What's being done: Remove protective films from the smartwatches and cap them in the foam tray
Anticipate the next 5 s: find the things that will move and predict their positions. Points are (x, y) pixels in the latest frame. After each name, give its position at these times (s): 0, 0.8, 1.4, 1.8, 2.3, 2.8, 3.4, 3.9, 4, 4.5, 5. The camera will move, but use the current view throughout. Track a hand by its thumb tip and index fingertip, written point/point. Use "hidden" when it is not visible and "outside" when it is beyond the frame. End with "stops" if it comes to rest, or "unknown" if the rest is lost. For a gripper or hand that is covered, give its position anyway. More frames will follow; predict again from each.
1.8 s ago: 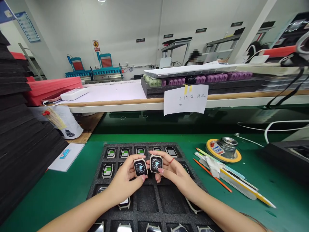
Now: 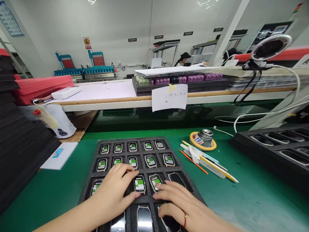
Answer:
silver smartwatch: (179, 196) (173, 189) (139, 162) (122, 153) (125, 155) (124, 156) (125, 157) (125, 156) (124, 156) (125, 156) (128, 154)
silver smartwatch: (177, 180) (164, 162) (159, 150) (136, 150) (140, 153) (139, 153) (140, 154) (140, 155) (140, 155) (140, 155) (141, 150)
left hand: (136, 191)/(140, 173) (177, 193)/(170, 182) (150, 158)/(145, 154) (129, 153)/(129, 152) (133, 157)/(133, 150) (130, 156)/(132, 154) (131, 156)/(133, 154) (132, 157)/(133, 154) (131, 156)/(132, 155) (132, 157)/(132, 155) (135, 164)/(132, 146)
right hand: (175, 231)/(156, 216) (163, 161)/(159, 160) (154, 147)/(149, 144) (140, 153)/(132, 139) (145, 154)/(135, 143) (144, 155)/(135, 144) (144, 155)/(136, 144) (144, 156)/(136, 145) (144, 156)/(135, 144) (145, 156)/(135, 145) (144, 148)/(137, 140)

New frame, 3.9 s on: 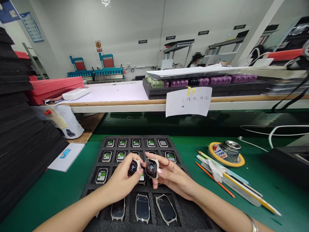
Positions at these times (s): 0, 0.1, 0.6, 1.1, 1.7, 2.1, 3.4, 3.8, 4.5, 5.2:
silver smartwatch: (134, 167) (133, 166) (134, 167) (137, 164) (140, 165) (140, 166) (189, 210) stops
silver smartwatch: (152, 168) (152, 168) (152, 168) (153, 161) (155, 164) (155, 165) (181, 179) (181, 179) hidden hidden
silver smartwatch: (142, 208) (142, 208) (142, 208) (142, 208) (142, 208) (142, 208) hidden (143, 209) (131, 160) (132, 165)
silver smartwatch: (166, 208) (166, 208) (166, 208) (166, 208) (166, 208) (166, 208) hidden (169, 209) (147, 158) (147, 167)
left hand: (142, 168)/(142, 165) (140, 167)/(142, 165) (141, 168)/(142, 165) (144, 175)/(142, 154) (143, 174)/(145, 156) (143, 172)/(145, 157) (189, 216)/(180, 192) (149, 219)/(145, 206) (139, 161)/(137, 159) (139, 164)/(140, 165)
right hand: (157, 170)/(146, 154) (157, 170)/(146, 154) (157, 170)/(146, 154) (157, 160)/(147, 148) (155, 166)/(148, 153) (155, 164)/(148, 154) (178, 170)/(169, 167) (168, 220)/(163, 205) (151, 160)/(142, 146) (152, 168)/(141, 154)

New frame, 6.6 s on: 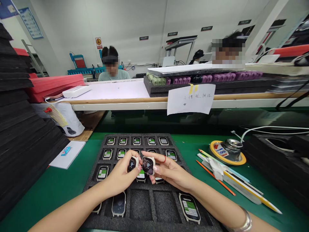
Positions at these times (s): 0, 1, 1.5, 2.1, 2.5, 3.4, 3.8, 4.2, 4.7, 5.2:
silver smartwatch: (133, 164) (134, 162) (138, 162) (139, 162) (139, 163) (142, 203) stops
silver smartwatch: (148, 166) (148, 161) (152, 159) (152, 160) (153, 160) hidden hidden (166, 203) stops
silver smartwatch: (97, 208) (97, 208) (97, 208) (97, 208) (97, 208) (96, 203) (92, 209) (132, 173) (132, 154) (130, 158)
silver smartwatch: (119, 203) (119, 203) (119, 203) (119, 203) (119, 203) (119, 203) (118, 215) (153, 158) (149, 154) (146, 159)
left hand: (140, 164)/(140, 163) (142, 169)/(142, 159) (141, 170)/(145, 154) (143, 168)/(146, 153) (143, 163)/(145, 153) (101, 191)/(102, 189) (98, 204)/(96, 202) (133, 158)/(133, 153) (136, 153)/(133, 149) (137, 156)/(138, 155)
right hand: (154, 168)/(142, 152) (152, 163)/(142, 149) (151, 162)/(146, 150) (151, 160)/(145, 151) (151, 160)/(145, 151) (141, 218)/(131, 191) (117, 224)/(115, 210) (149, 149)/(143, 147) (150, 156)/(141, 141) (149, 159)/(140, 146)

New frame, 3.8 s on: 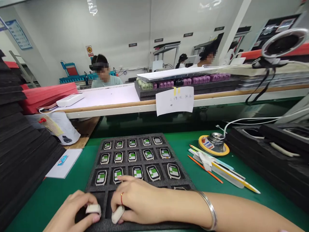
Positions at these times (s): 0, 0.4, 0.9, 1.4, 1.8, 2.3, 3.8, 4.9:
silver smartwatch: (93, 210) (124, 167) (125, 155) (125, 159) (126, 160) (126, 160) (126, 159) (131, 158)
silver smartwatch: (118, 213) (145, 155) (141, 153) (140, 158) (139, 159) (140, 159) (140, 158) (145, 155)
left hand: (98, 208)/(96, 207) (129, 159)/(129, 154) (131, 154)/(130, 151) (133, 157)/(134, 156) (133, 157)/(134, 158) (133, 158)/(135, 158) (135, 160)/(133, 153) (135, 157)/(138, 149)
right hand: (118, 224)/(116, 211) (142, 149)/(138, 147) (144, 155)/(135, 142) (144, 158)/(135, 147) (143, 160)/(134, 149) (143, 160)/(134, 149) (143, 158)/(135, 147) (144, 153)/(139, 147)

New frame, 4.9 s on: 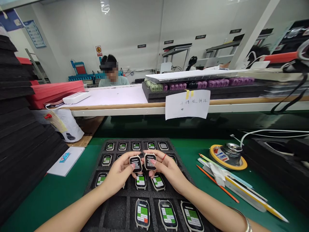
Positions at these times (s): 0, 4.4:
black foam tray of smartwatches: (285, 151) (140, 177)
left hand: (139, 163)/(142, 153) (92, 160)/(92, 154)
right hand: (149, 159)/(144, 152) (242, 223)/(215, 211)

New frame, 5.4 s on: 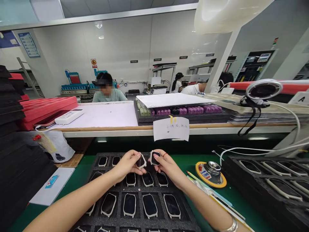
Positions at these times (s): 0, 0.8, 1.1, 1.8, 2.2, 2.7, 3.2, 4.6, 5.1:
silver smartwatch: (141, 160) (132, 162) (133, 164) (131, 162) (131, 163) (132, 163) (132, 163) (138, 162) (138, 163)
silver smartwatch: (155, 158) (145, 161) (145, 163) (145, 163) (145, 163) (146, 164) (146, 164) (149, 162) (151, 160)
left hand: (141, 151)/(143, 157) (137, 164)/(138, 161) (138, 165)/(139, 164) (137, 164)/(137, 162) (138, 165)/(138, 162) (138, 164)/(138, 163) (138, 165)/(138, 162) (143, 168)/(142, 159) (142, 168)/(142, 158)
right hand: (153, 152)/(149, 153) (148, 163)/(140, 153) (148, 164)/(141, 156) (149, 165)/(142, 156) (149, 166)/(142, 155) (150, 167)/(141, 158) (149, 167)/(141, 157) (148, 161)/(144, 156) (151, 161)/(146, 153)

